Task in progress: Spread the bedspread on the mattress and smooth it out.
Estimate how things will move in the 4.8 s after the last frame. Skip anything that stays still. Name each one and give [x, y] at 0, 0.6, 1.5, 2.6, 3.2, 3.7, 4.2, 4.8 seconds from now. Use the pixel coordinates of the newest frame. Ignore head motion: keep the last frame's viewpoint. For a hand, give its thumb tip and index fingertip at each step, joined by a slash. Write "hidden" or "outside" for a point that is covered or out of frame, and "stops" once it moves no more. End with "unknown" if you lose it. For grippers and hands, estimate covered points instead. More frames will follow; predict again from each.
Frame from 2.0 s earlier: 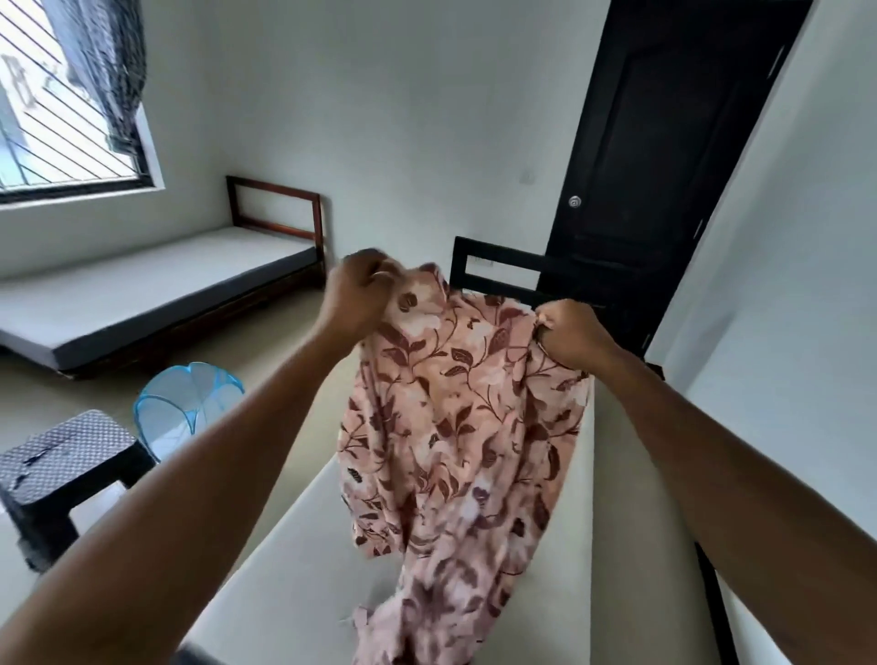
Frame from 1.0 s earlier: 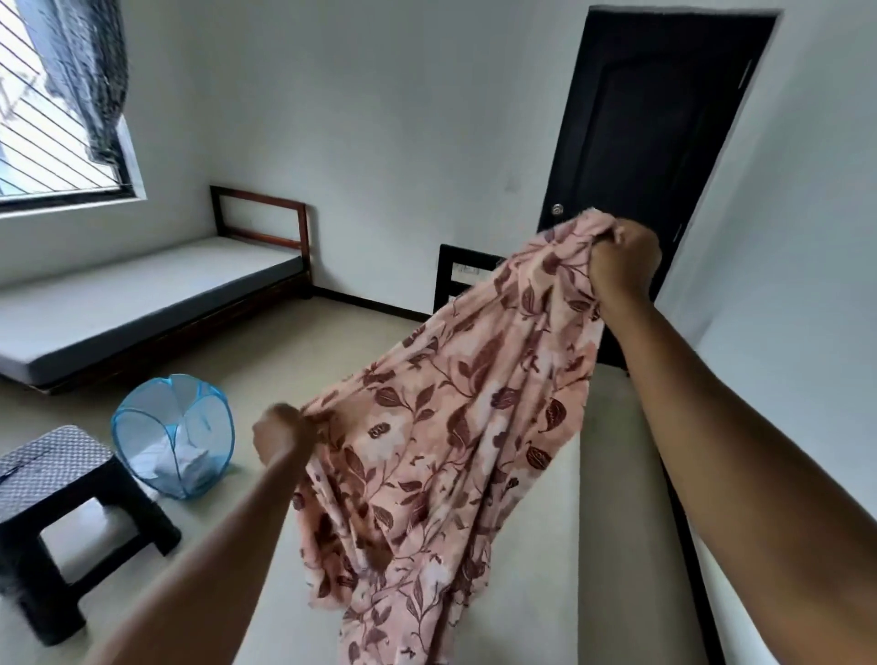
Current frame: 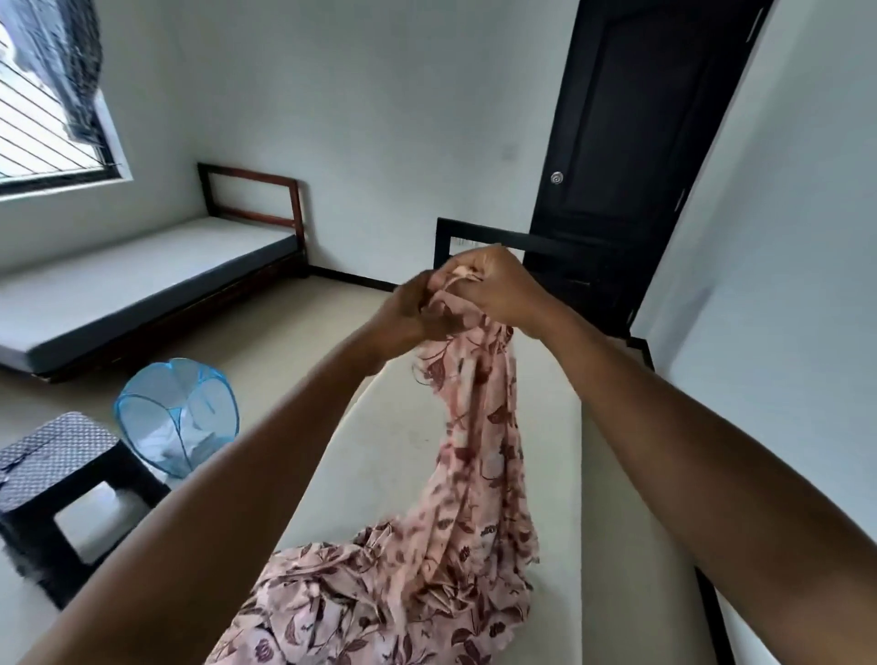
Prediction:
pink floral bedspread: [445, 548] [420, 528] [400, 520] [427, 503] [401, 478] [405, 503] [384, 486] [476, 555]
left hand: [470, 324]/[457, 297] [399, 284]/[404, 297] [385, 300]/[413, 298] [409, 322]/[419, 332] [370, 284]/[358, 304] [376, 295]/[395, 301] [356, 319]/[357, 329] [561, 366]/[562, 363]
right hand: [436, 285]/[434, 287] [489, 428]/[491, 428] [465, 361]/[459, 353] [469, 346]/[481, 352] [447, 295]/[460, 310] [449, 384]/[454, 378] [548, 340]/[532, 338] [555, 423]/[540, 395]

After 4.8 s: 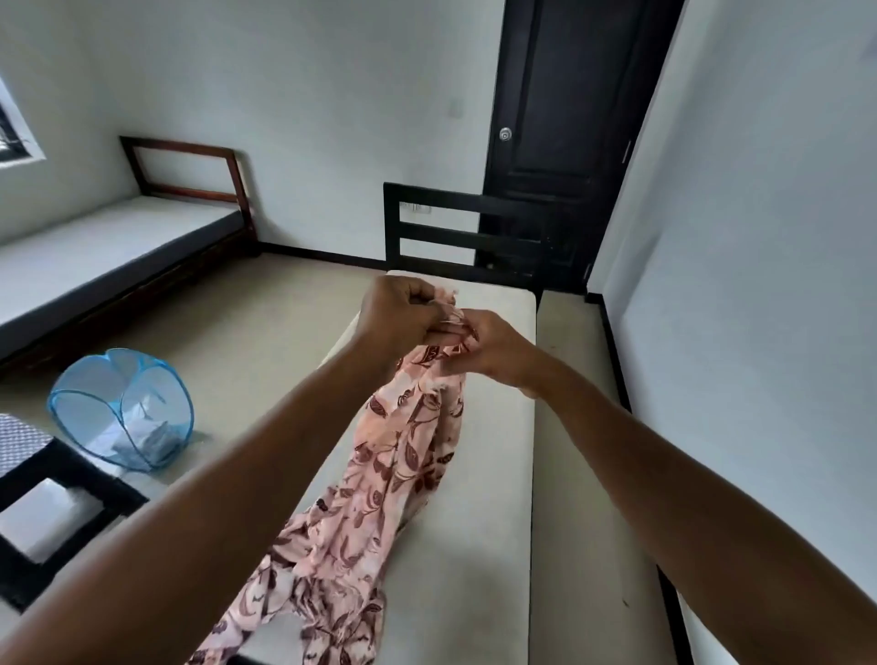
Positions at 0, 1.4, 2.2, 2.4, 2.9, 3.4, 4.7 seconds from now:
pink floral bedspread: [363, 507] [520, 373] [485, 292] [508, 287] [463, 297] [454, 302] [457, 357]
left hand: [446, 316]/[446, 313] [554, 304]/[540, 314] [519, 262]/[513, 260] [517, 255]/[510, 249] [491, 286]/[484, 293] [472, 285]/[467, 289] [470, 402]/[453, 406]
right hand: [445, 374]/[432, 348] [556, 298]/[550, 298] [532, 263]/[508, 247] [508, 253]/[497, 246] [491, 258]/[482, 257] [473, 271]/[470, 261] [460, 383]/[469, 393]

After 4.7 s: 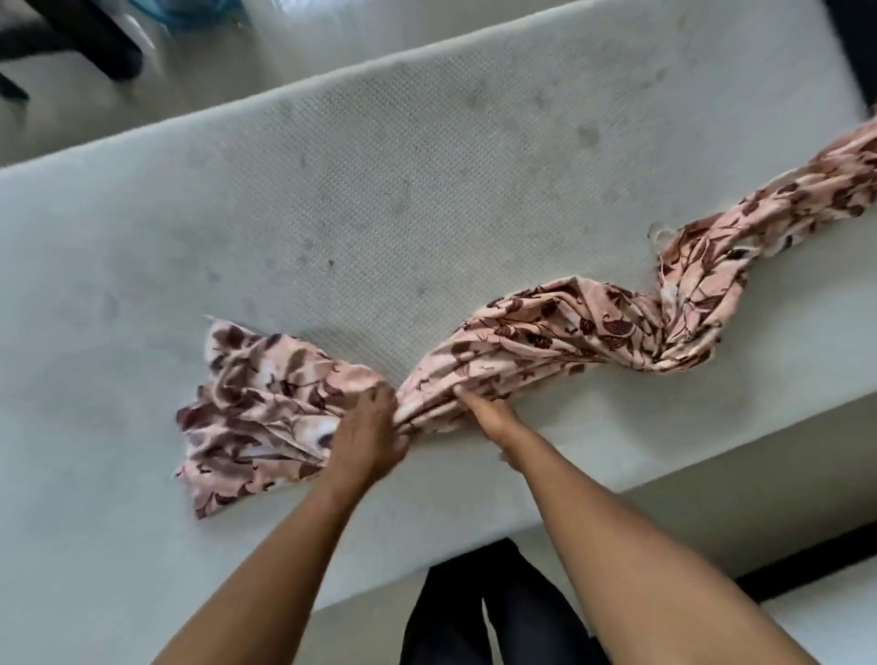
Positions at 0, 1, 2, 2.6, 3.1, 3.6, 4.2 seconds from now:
pink floral bedspread: [534, 332] [295, 352] [180, 368] [392, 275] stops
left hand: [410, 442]/[391, 406] outside outside [191, 524]/[199, 506] [643, 512]/[632, 491] [787, 390]/[770, 381] [799, 286]/[783, 289]
right hand: [451, 388]/[471, 400] [176, 392]/[223, 370] outside/[16, 534] [276, 498]/[295, 466] [805, 536]/[795, 488] outside outside

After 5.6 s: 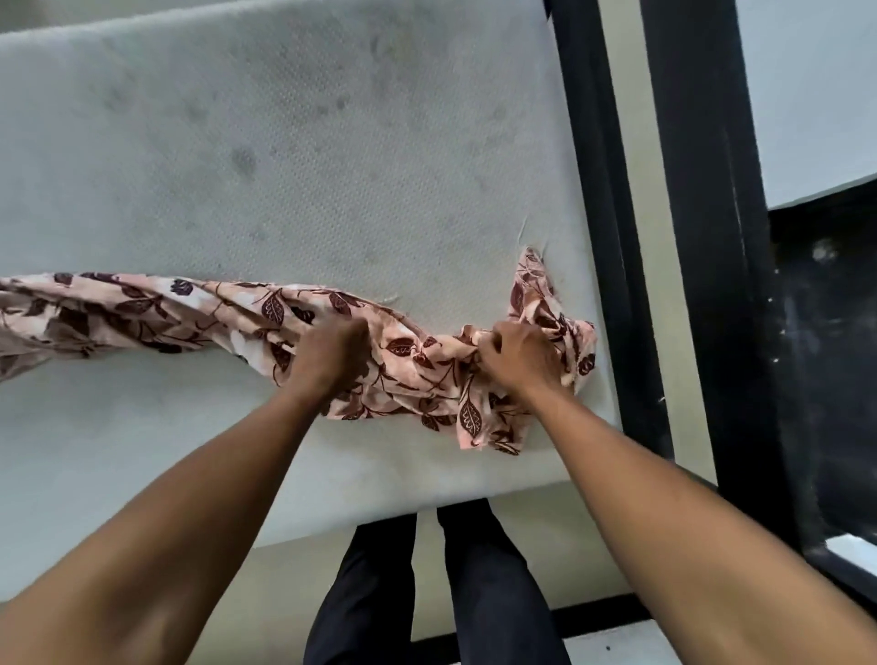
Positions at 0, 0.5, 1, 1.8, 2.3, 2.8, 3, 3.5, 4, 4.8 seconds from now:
pink floral bedspread: [260, 326] [280, 321] [357, 289] [360, 273] [342, 160] [286, 162] [281, 170] [314, 164] [333, 231] [359, 276]
left hand: [362, 337]/[356, 344] [379, 310]/[384, 308] [307, 143]/[290, 135] [295, 181]/[289, 188] outside [334, 323]/[332, 312] [327, 359]/[324, 365] [323, 239]/[348, 223] [344, 458]/[381, 451] [432, 469]/[423, 490]
right hand: [488, 338]/[495, 355] [491, 336]/[485, 337] [461, 173]/[495, 152] [519, 181]/[522, 186] outside [449, 279]/[458, 260] [467, 320]/[487, 290] [606, 322]/[598, 304] [517, 356]/[536, 371] [567, 445]/[580, 460]

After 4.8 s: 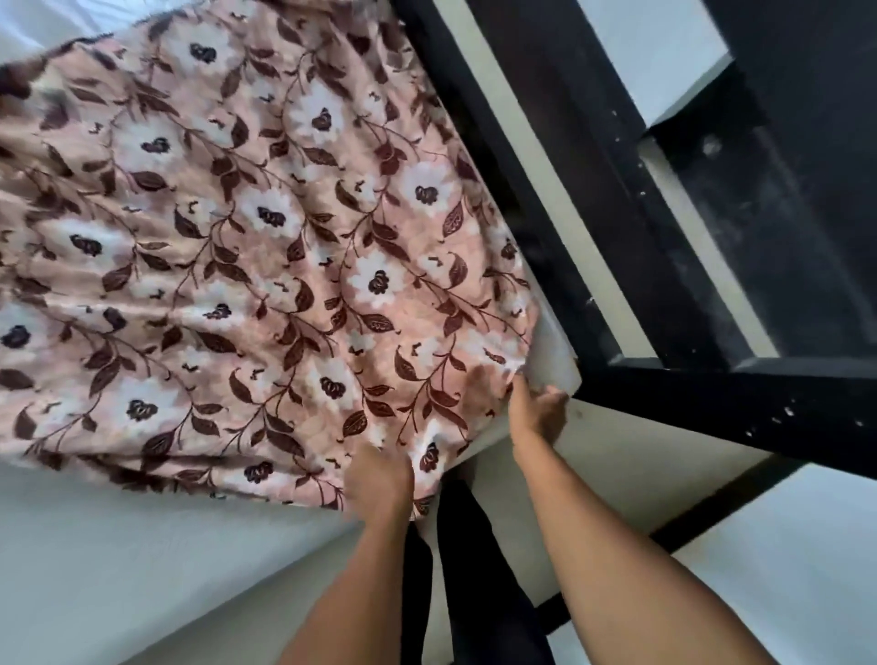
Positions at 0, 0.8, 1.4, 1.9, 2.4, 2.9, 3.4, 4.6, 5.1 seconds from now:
pink floral bedspread: [254, 267] [272, 269] [263, 252] [268, 255] [270, 250] [274, 255] [252, 273] [319, 266] [324, 286]
left hand: [389, 442]/[387, 466] [402, 348]/[377, 355] [431, 365]/[439, 368] [442, 394]/[435, 400] [412, 369]/[416, 386] [334, 332]/[325, 321] [394, 407]/[399, 401] [504, 487]/[506, 487] [484, 501]/[502, 494]
right hand: [518, 376]/[539, 391] [474, 314]/[483, 317] [498, 311]/[493, 323] [518, 305]/[500, 300] [473, 340]/[460, 352] [459, 383]/[466, 378] [491, 329]/[481, 334] [626, 415]/[607, 418] [602, 442]/[628, 448]

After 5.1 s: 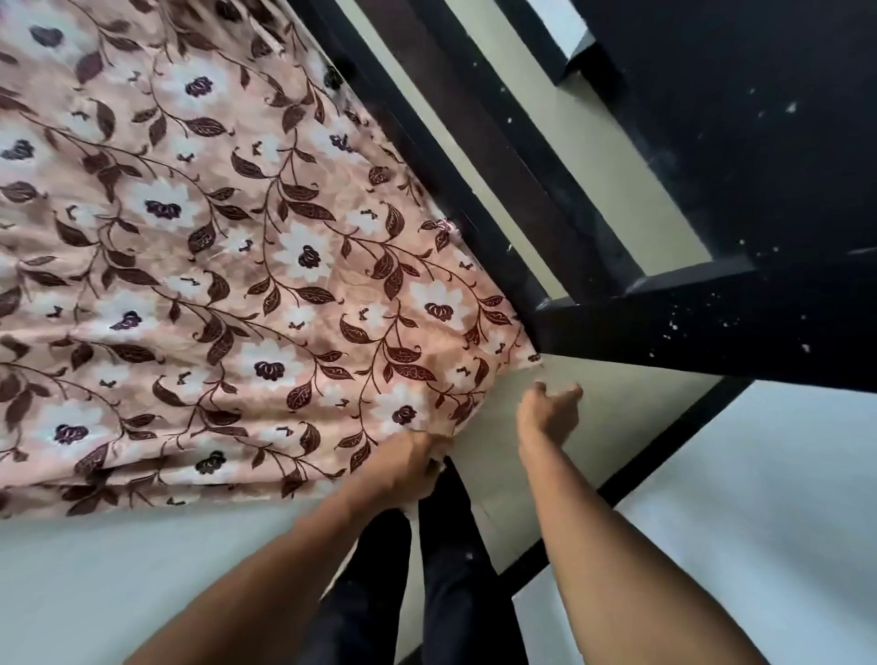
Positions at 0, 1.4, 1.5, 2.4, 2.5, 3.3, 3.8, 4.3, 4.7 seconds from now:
pink floral bedspread: [226, 274] outside outside [27, 497] [16, 514] outside outside outside outside
left hand: [430, 464]/[450, 455] outside/[24, 544] outside outside outside outside outside outside outside
right hand: [543, 387]/[571, 389] [78, 580]/[86, 559] [70, 607]/[83, 601] [162, 652]/[176, 642] [152, 643]/[160, 633] outside/[50, 664] outside outside outside

